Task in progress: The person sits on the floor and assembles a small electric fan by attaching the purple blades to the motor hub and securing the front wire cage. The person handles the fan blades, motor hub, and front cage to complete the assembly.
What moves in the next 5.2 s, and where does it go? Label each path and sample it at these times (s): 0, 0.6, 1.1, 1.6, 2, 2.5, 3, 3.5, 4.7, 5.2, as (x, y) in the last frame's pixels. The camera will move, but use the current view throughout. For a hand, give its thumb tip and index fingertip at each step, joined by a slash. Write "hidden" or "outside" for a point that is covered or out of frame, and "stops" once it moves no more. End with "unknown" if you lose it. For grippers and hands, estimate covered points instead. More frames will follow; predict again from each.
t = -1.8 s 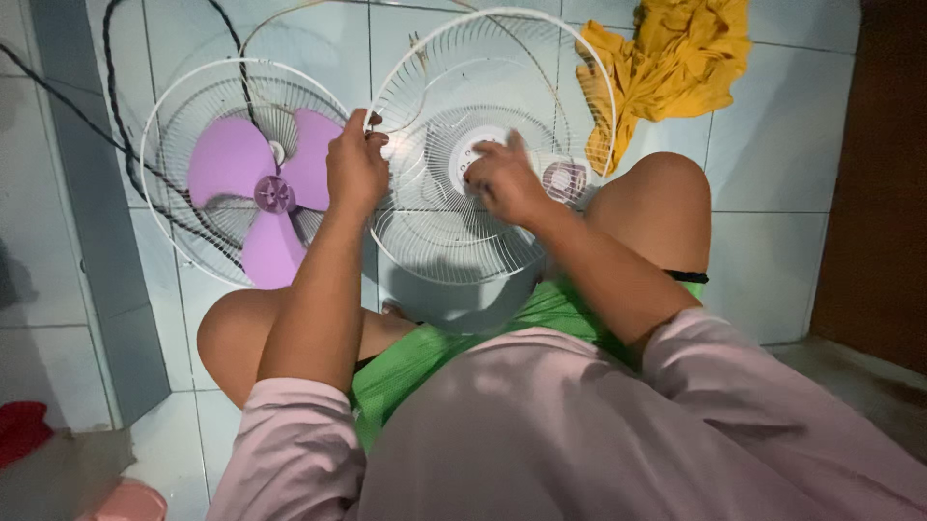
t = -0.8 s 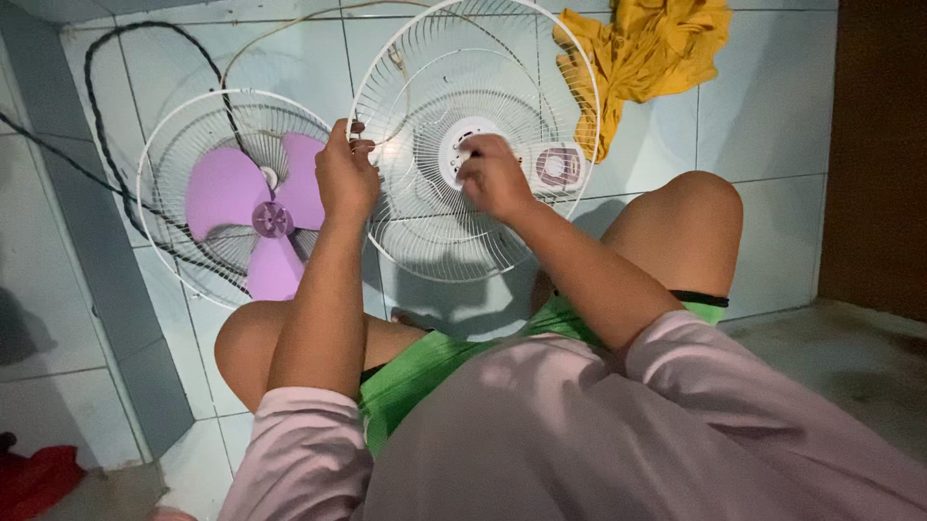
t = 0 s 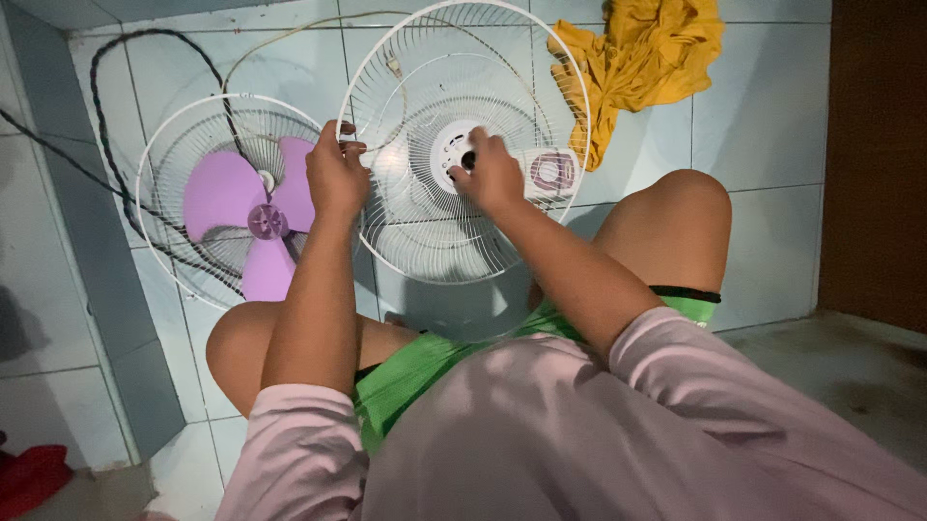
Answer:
white ring lock nut: (468, 161) (467, 159) (464, 155) (468, 155) (470, 155) (584, 117) (598, 91) (473, 164) stops
right hand: (460, 175)/(474, 144) (466, 169)/(462, 138) (457, 175)/(467, 125) (451, 171)/(466, 125) (464, 164)/(469, 135) (611, 97)/(579, 89) (626, 79)/(589, 66) (465, 186)/(472, 149) (465, 183)/(458, 153) (459, 182)/(458, 150)

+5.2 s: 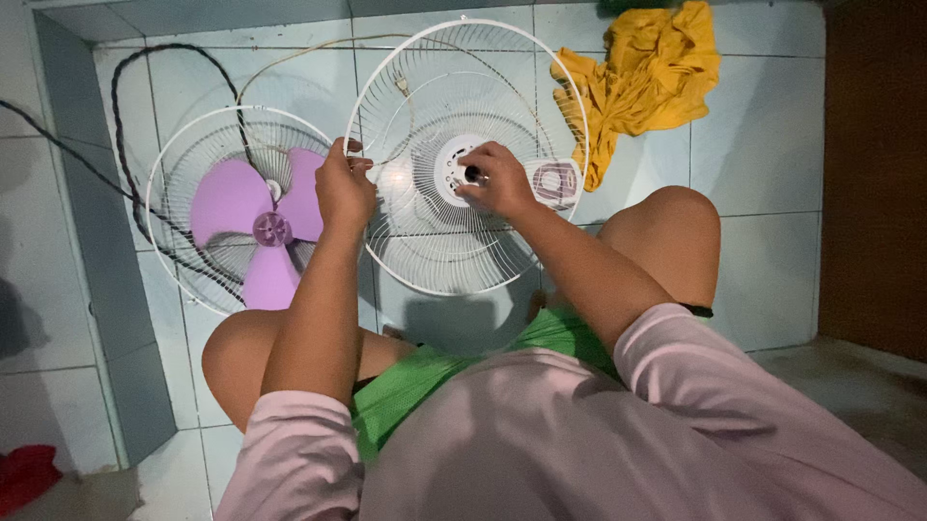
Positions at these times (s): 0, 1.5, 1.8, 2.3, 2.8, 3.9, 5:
right hand: (462, 193)/(461, 162) (489, 189)/(466, 176) (477, 201)/(505, 197) (491, 209)/(493, 147) (489, 200)/(502, 144) (479, 193)/(486, 148) (472, 185)/(489, 162)

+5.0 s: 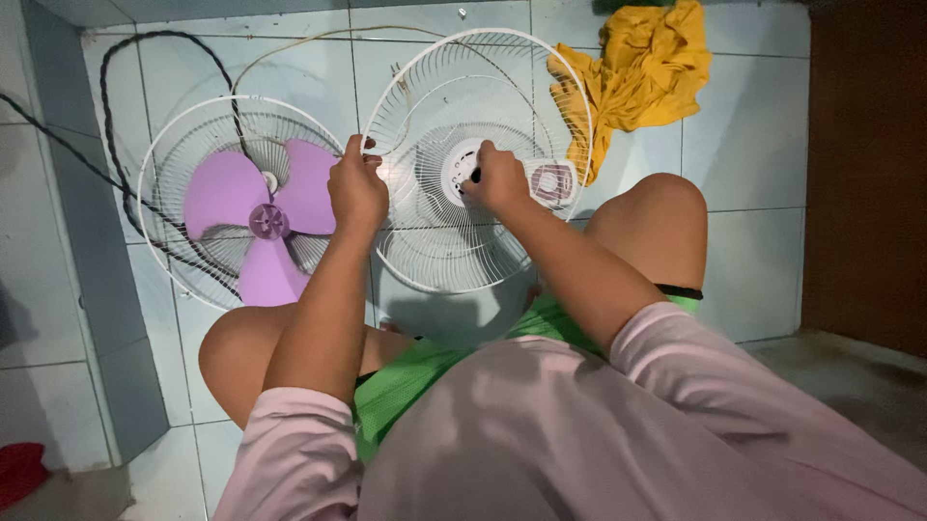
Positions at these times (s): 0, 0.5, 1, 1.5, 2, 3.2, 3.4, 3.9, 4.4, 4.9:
purple three-blade propeller: (268, 221) (268, 221) (268, 221) (264, 217) (251, 195) (518, 182) (493, 189) (490, 186) (486, 183) (488, 174)
left hand: (369, 164)/(369, 145) (371, 162)/(368, 143) (374, 164)/(375, 143) (299, 217)/(269, 201) (269, 205)/(260, 199) (359, 151)/(323, 124) (365, 155)/(363, 138) (368, 156)/(374, 137) (323, 139)/(370, 138) (417, 112)/(440, 122)
right hand: (469, 185)/(487, 162) (471, 167)/(506, 153) (474, 164)/(515, 153) (466, 166)/(497, 157) (514, 155)/(517, 156) (503, 202)/(524, 159) (480, 210)/(498, 170) (469, 210)/(494, 163) stops

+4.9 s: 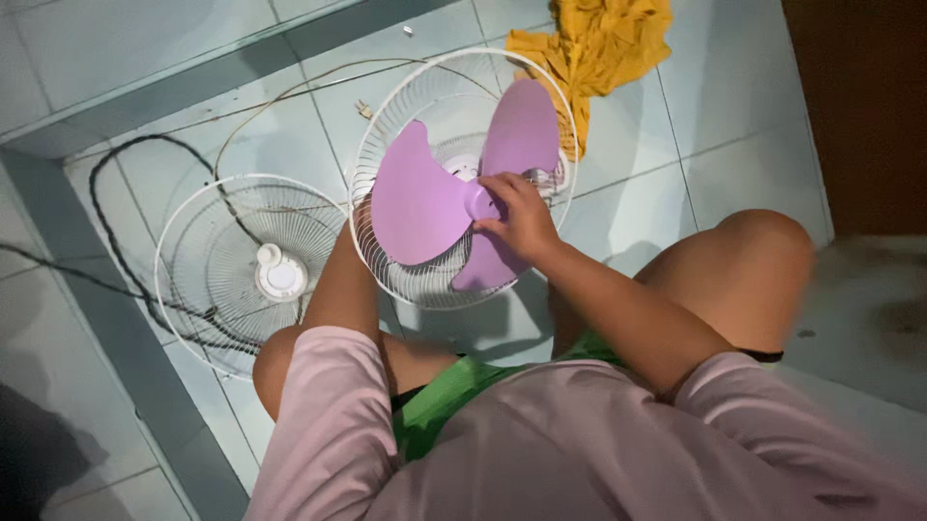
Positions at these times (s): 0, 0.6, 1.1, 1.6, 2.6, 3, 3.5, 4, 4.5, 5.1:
purple three-blade propeller: (482, 201) (484, 192) (491, 189) (492, 191) (491, 189) (498, 184) (479, 196) stops
white blade cap knob: (268, 255) (268, 255) (268, 255) (268, 255) (268, 255) (268, 255) (240, 259) (256, 239) (301, 221) (485, 215)
left hand: (393, 148)/(420, 149) (412, 166)/(438, 167) (424, 172)/(448, 174) (423, 172)/(446, 171) (417, 180)/(437, 175) (361, 196)/(342, 184) (260, 270)/(244, 262) (269, 251)/(259, 249) (329, 228)/(289, 206) (345, 205)/(314, 182)
right hand: (475, 231)/(481, 178) (477, 224)/(486, 171) (480, 217)/(492, 164) (484, 194)/(506, 170) (490, 208)/(505, 169) (497, 204)/(503, 159) (521, 185)/(506, 163) (518, 193)/(509, 172) (455, 256)/(444, 231) (490, 219)/(494, 197)

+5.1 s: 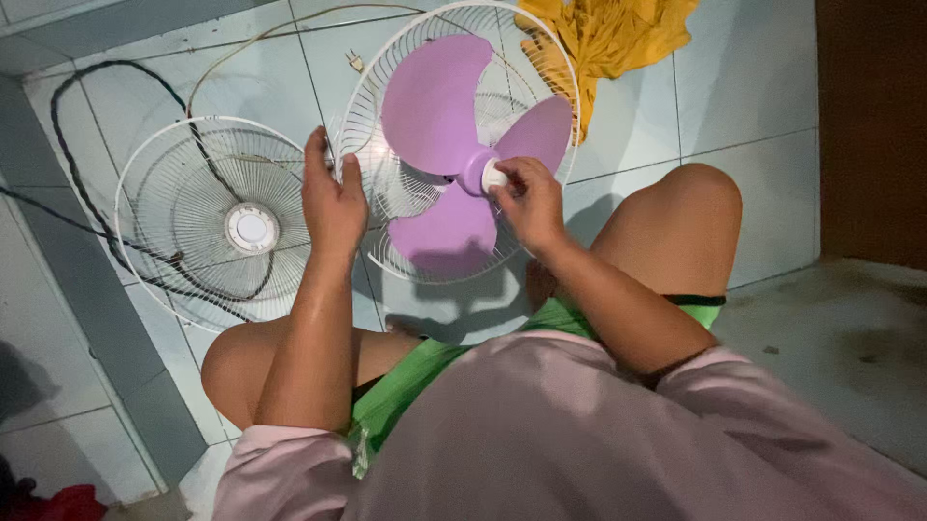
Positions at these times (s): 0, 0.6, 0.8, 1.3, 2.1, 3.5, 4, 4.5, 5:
left hand: (350, 150)/(320, 121) (351, 156)/(350, 132) (350, 153)/(349, 131) (347, 152)/(348, 130) (349, 151)/(352, 126) (348, 148)/(349, 124) (432, 153)/(404, 115) (445, 160)/(425, 101) (454, 173)/(433, 105)
right hand: (495, 188)/(502, 166) (485, 200)/(509, 192) (487, 206)/(509, 174) (498, 214)/(515, 154) (493, 195)/(513, 189) (483, 210)/(493, 183) (484, 189)/(496, 164) (508, 199)/(485, 171) (518, 199)/(486, 183)

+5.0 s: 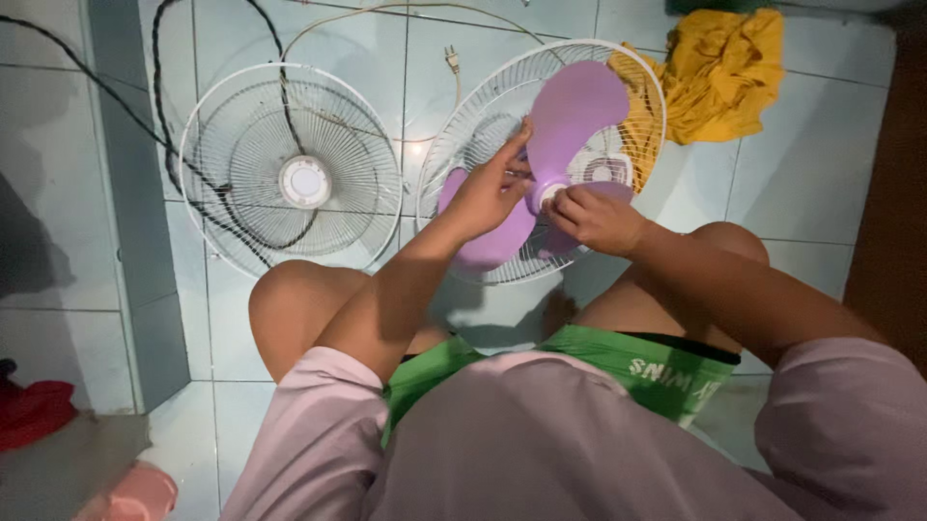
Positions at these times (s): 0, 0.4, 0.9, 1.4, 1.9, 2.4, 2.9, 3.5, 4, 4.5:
white fan body with rear wire cage: (533, 168) (533, 168) (533, 168) (533, 168) (533, 168) (533, 168) (533, 168) (524, 160) (511, 157) (511, 159)
front wire cage with logo badge: (304, 182) (304, 182) (311, 180) (244, 120) outside (541, 175) (563, 203) (550, 214) (537, 207) (532, 206)
left hand: (529, 185)/(530, 119) (340, 161)/(333, 148) (360, 260)/(360, 255) outside outside (447, 253)/(441, 254) (497, 271)/(490, 276) (457, 252)/(418, 246) (410, 241)/(405, 238) (397, 234)/(394, 237)
right hand: (575, 227)/(550, 204) (560, 220)/(548, 196) (550, 207)/(541, 186) (548, 181)/(548, 153) outside (620, 33)/outside (578, 96)/(585, 28) (586, 102)/(629, 33) (593, 78)/(624, 46) (597, 72)/(628, 51)

